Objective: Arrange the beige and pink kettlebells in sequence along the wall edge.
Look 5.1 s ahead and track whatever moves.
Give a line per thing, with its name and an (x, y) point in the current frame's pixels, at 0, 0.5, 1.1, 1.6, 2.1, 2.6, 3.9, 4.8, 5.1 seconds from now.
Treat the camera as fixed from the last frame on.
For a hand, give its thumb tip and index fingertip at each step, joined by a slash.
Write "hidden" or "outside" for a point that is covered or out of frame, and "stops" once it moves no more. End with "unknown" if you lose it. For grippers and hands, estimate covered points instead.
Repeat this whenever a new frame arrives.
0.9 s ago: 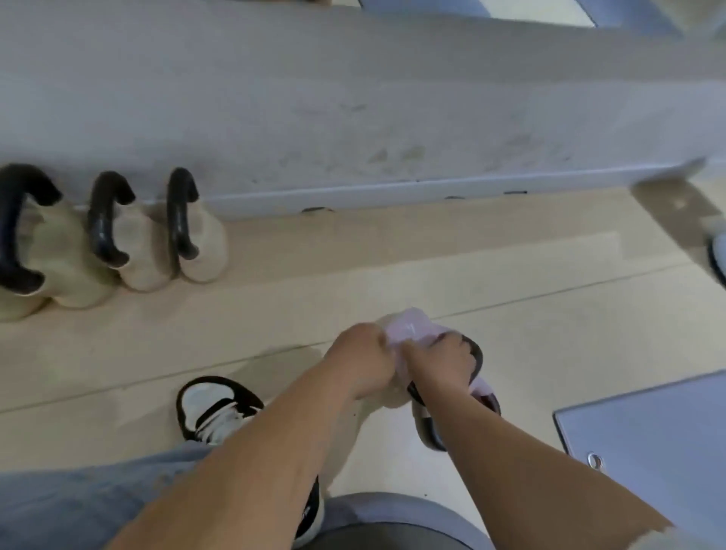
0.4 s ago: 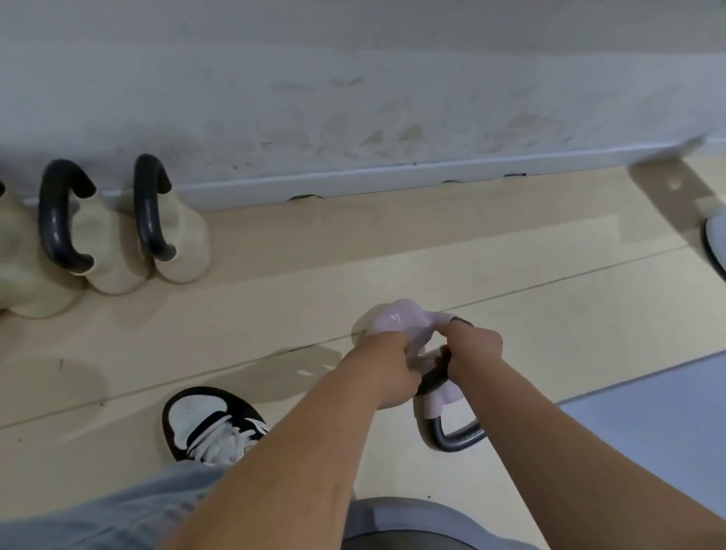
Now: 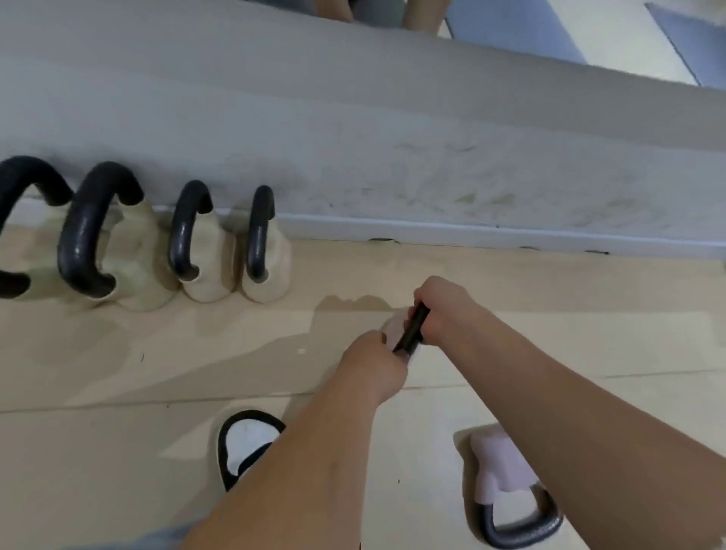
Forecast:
pink kettlebell with black handle: (405, 329) (331, 268) (320, 258) (314, 252) (309, 254) (314, 252) stops
pink kettlebell with black handle: (508, 481) (508, 481) (508, 481) (508, 481) (508, 481) (508, 481) (508, 481) (497, 470) (496, 478)
left hand: (402, 348)/(396, 350) (340, 287)/(341, 275) (326, 294)/(326, 256) (324, 298)/(317, 248) (325, 298)/(313, 255) (327, 304)/(322, 249) (340, 309)/(349, 284) (474, 481)/(467, 457) (467, 480)/(461, 456)
right hand: (417, 303)/(416, 295) (324, 239)/(324, 235) (302, 233)/(309, 237) (296, 229)/(303, 227) (294, 230)/(296, 227) (303, 232)/(304, 228) (315, 227)/(322, 247) (488, 451)/(533, 466) (490, 471)/(522, 492)

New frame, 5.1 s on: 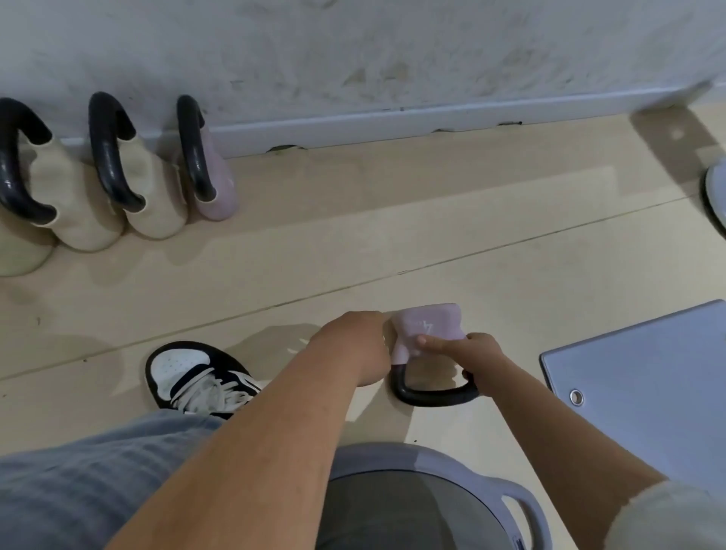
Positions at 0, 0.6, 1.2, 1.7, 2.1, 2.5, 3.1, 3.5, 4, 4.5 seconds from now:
pink kettlebell with black handle: (431, 347) (356, 279) (312, 221) (196, 140) (208, 146) (204, 138) (224, 145) (229, 145) (238, 151) (211, 124)
left hand: (382, 344)/(379, 328) (363, 312)/(353, 294) (319, 213)/(341, 190) (259, 197)/(265, 154) (254, 209)/(258, 163) (253, 197)/(246, 148) (252, 207)/(248, 152) (239, 207)/(237, 148) (235, 211)/(216, 157) (180, 182)/(173, 172)
right hand: (413, 337)/(450, 350) (349, 271)/(350, 277) (322, 184)/(326, 191) (228, 153)/(229, 150) (235, 153)/(237, 155) (234, 145)/(235, 140) (226, 131)/(231, 130) (231, 148)/(233, 136) (238, 145)/(239, 143) (191, 119)/(192, 89)

